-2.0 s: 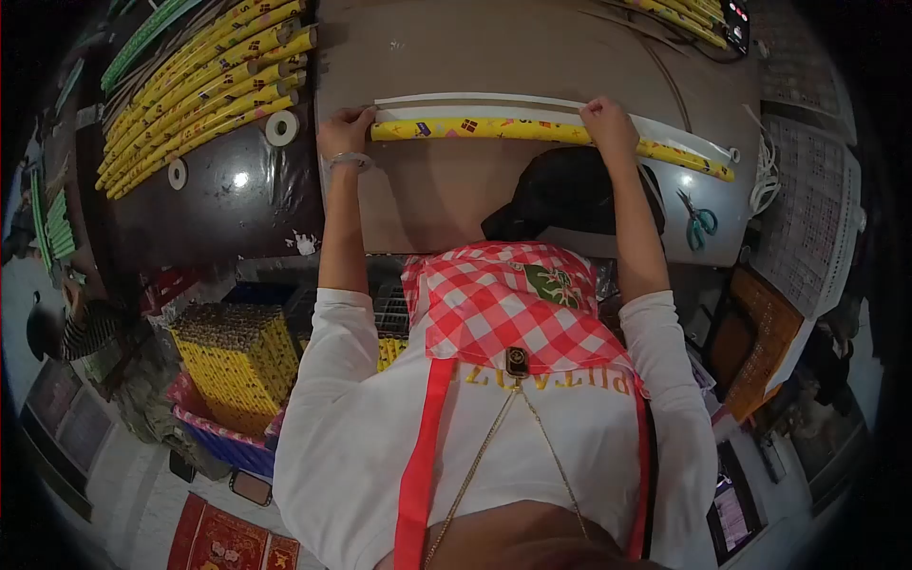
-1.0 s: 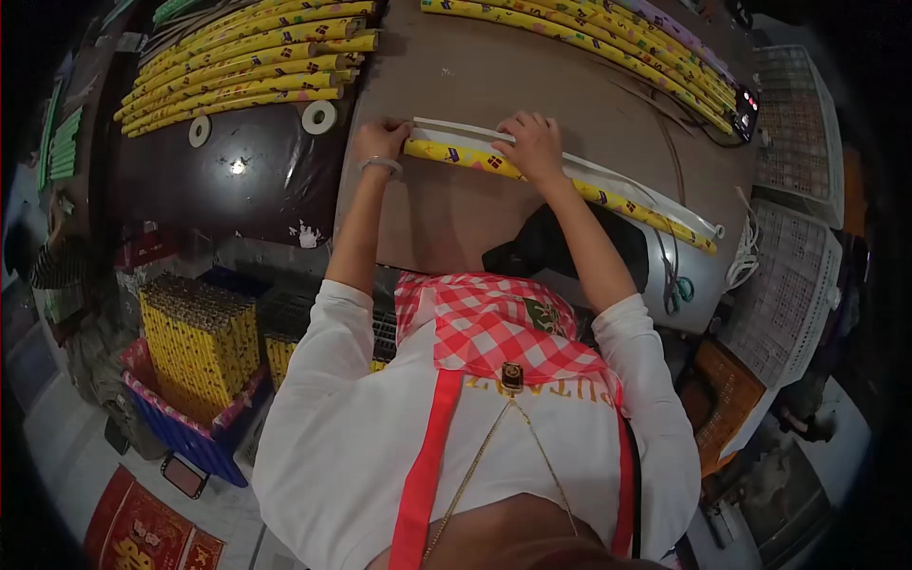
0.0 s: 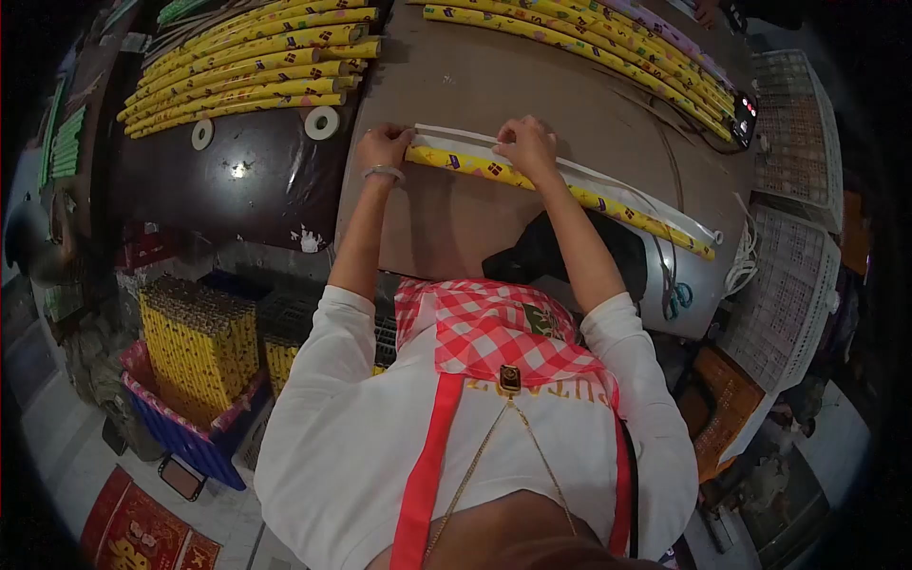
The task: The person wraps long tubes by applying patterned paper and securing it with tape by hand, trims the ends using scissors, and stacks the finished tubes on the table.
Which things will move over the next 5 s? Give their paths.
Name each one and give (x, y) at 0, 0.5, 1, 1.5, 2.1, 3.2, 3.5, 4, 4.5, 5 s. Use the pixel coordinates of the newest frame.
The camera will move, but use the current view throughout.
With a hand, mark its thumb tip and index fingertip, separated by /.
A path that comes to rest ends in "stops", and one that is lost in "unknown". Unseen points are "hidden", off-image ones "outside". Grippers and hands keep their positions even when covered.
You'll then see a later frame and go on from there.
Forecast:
yellow patterned paper-wrapped tube: (563, 191) (562, 189) (559, 188) (585, 200) (596, 203) stops
left hand: (411, 132)/(395, 132) (410, 131)/(394, 129) (413, 133)/(396, 130) (414, 125)/(403, 117) (575, 174)/(567, 166) stops
right hand: (499, 149)/(506, 140) (454, 133)/(473, 124) (541, 156)/(555, 147) (658, 216)/(661, 210) (645, 204)/(640, 200) (760, 284)/(763, 282) (661, 206)/(657, 203) (654, 205)/(650, 206) (667, 214)/(668, 216) (667, 215)/(670, 218)

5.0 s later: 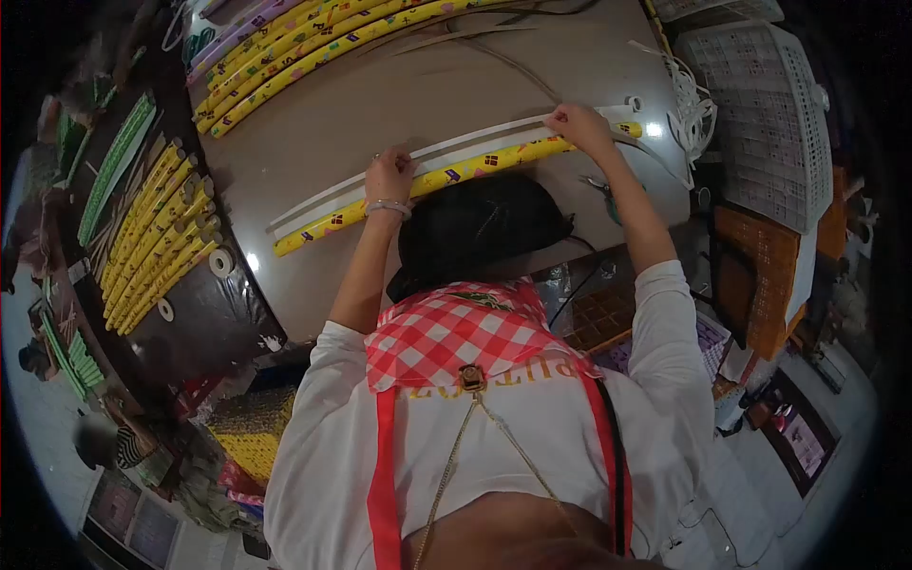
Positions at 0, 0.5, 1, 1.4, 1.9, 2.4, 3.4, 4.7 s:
yellow patterned paper-wrapped tube: (453, 175) (454, 174) (464, 171) (467, 167) (478, 169) (492, 164) (512, 160) (510, 158)
white tape backing strip: (656, 154) (653, 157) (653, 157) (653, 157) (653, 157) (660, 165) (665, 161) (674, 151)
brown paper strip: (522, 68) (522, 68) (519, 65) (515, 32) stops
left hand: (416, 161)/(404, 161) (414, 162)/(403, 160) (414, 163)/(404, 163) (412, 163)/(401, 163) (415, 161)/(398, 152) (480, 144)/(480, 143) (558, 128)/(574, 113) (558, 128)/(578, 113)
right hand: (548, 124)/(558, 122) (547, 122)/(557, 121) (560, 101)/(567, 97) (577, 46)/(577, 41) (567, 134)/(567, 128) (614, 134)/(623, 129) (629, 121)/(632, 121) (634, 119)/(637, 119)

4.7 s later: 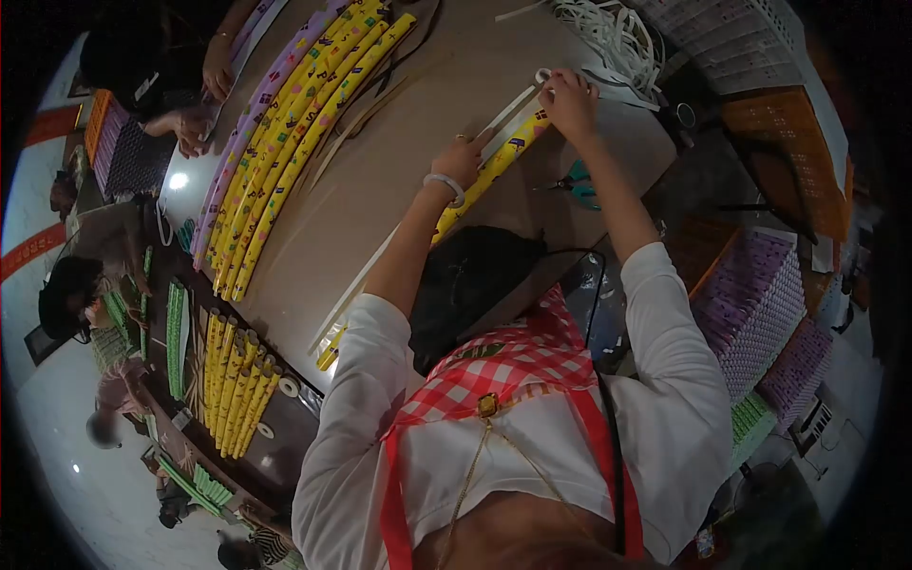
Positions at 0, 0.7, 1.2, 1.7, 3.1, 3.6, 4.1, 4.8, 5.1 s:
yellow patterned paper-wrapped tube: (453, 212) (456, 210) (455, 212) (453, 213) (449, 218) (448, 219) (426, 239) (375, 252) (355, 265)
small white tape roll: (543, 77) (541, 56) (544, 43) (551, 35) (524, 35) stops
white tape backing strip: (616, 93) (614, 81) (614, 79) (619, 81) (546, 62) stops
left hand: (478, 158)/(489, 130) (479, 158)/(490, 131) (477, 160)/(488, 132) (477, 162)/(488, 132) (479, 160)/(488, 131) (479, 164)/(489, 130) (445, 169)/(443, 138) (328, 313)/(317, 308) (311, 329)/(297, 324)
right hand: (547, 94)/(550, 92) (546, 72)/(547, 66) (548, 55)/(549, 51) (551, 46)/(555, 42) (516, 124)/(512, 119) (526, 136)/(520, 120) (526, 152)/(517, 130) (520, 132)/(510, 112) (501, 140)/(491, 120)

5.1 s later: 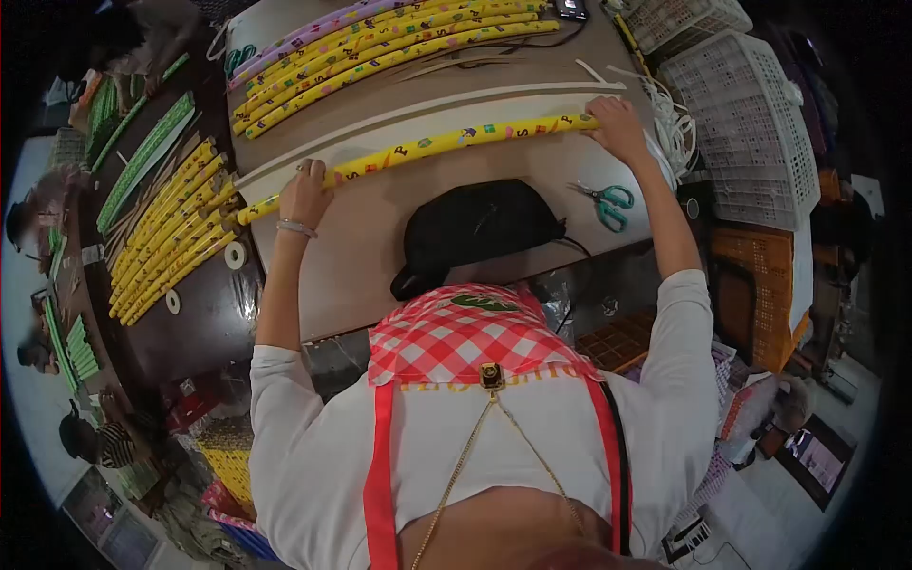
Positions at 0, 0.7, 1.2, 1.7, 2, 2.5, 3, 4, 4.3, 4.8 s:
yellow patterned paper-wrapped tube: (425, 147) (434, 172) (431, 173) (432, 173) (434, 172) (424, 172) (417, 181) (416, 181) (431, 179) (443, 173)
left hand: (328, 187)/(320, 171) (342, 211)/(338, 194) (343, 208)/(340, 193) (341, 211)/(340, 191) (340, 211)/(339, 192) (343, 203)/(330, 200) (342, 216)/(335, 201) stops
right hand: (586, 133)/(591, 115) (562, 155)/(563, 139) (528, 148)/(525, 129) (570, 125)/(566, 117) (569, 130)/(569, 117) (549, 148)/(545, 131) stops

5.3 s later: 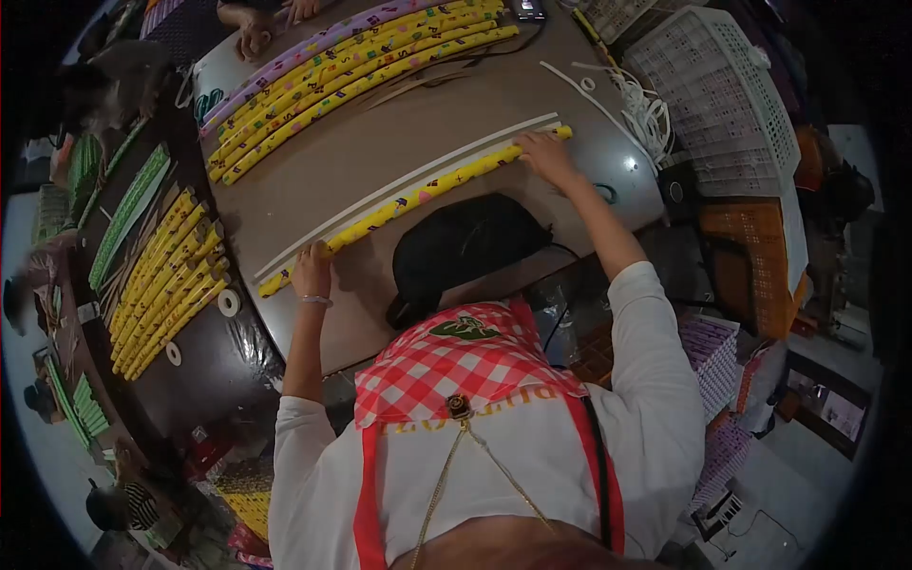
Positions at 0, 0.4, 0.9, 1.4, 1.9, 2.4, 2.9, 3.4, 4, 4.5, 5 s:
yellow patterned paper-wrapped tube: (419, 195) (411, 205) (406, 201) (403, 201) (406, 196) (401, 201) (396, 193) (387, 171) (398, 166) stops
left hand: (330, 257)/(319, 242) (330, 262)/(321, 250) (330, 257)/(319, 243) (325, 255)/(319, 245) (323, 250)/(321, 237) (322, 252)/(320, 241) (337, 241)/(310, 218) unknown
right hand: (524, 160)/(517, 142) (525, 165)/(518, 151) (522, 156)/(519, 143) (524, 157)/(515, 143) (523, 157)/(514, 138) (525, 156)/(517, 140) (524, 140)/(509, 123) (474, 138)/(464, 123) (467, 152)/(469, 122) (549, 110)/(569, 91) (518, 130)/(492, 117)

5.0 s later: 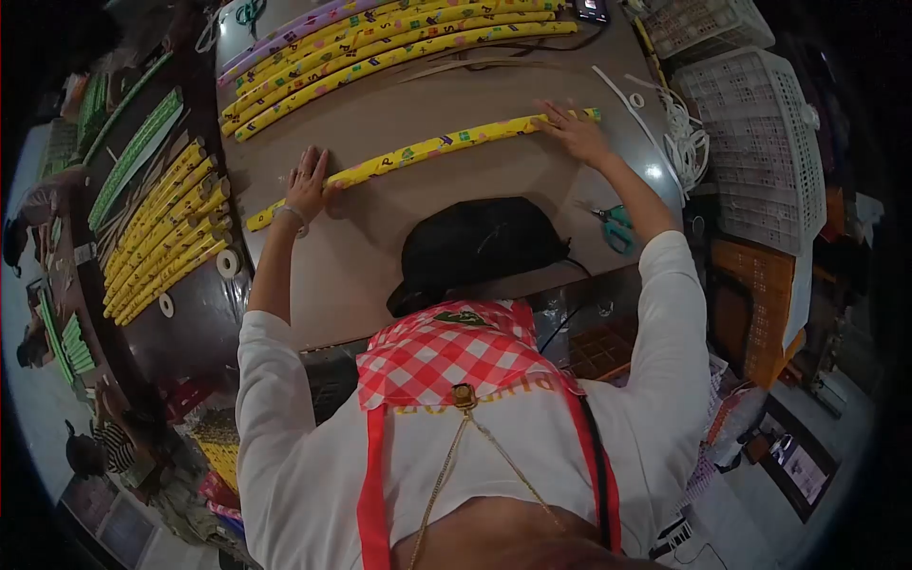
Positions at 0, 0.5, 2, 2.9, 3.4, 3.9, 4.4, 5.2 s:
yellow patterned paper-wrapped tube: (425, 150) hidden (409, 155) (389, 161) (379, 165) (379, 167) (369, 171) (409, 222)
right hand: (557, 134)/(533, 116) (552, 179)/(526, 166) (486, 143)/(451, 152) (430, 162)/(397, 151) (412, 174)/(377, 168) (403, 177)/(372, 179) (392, 184)/(360, 193) (447, 241)/(452, 219)

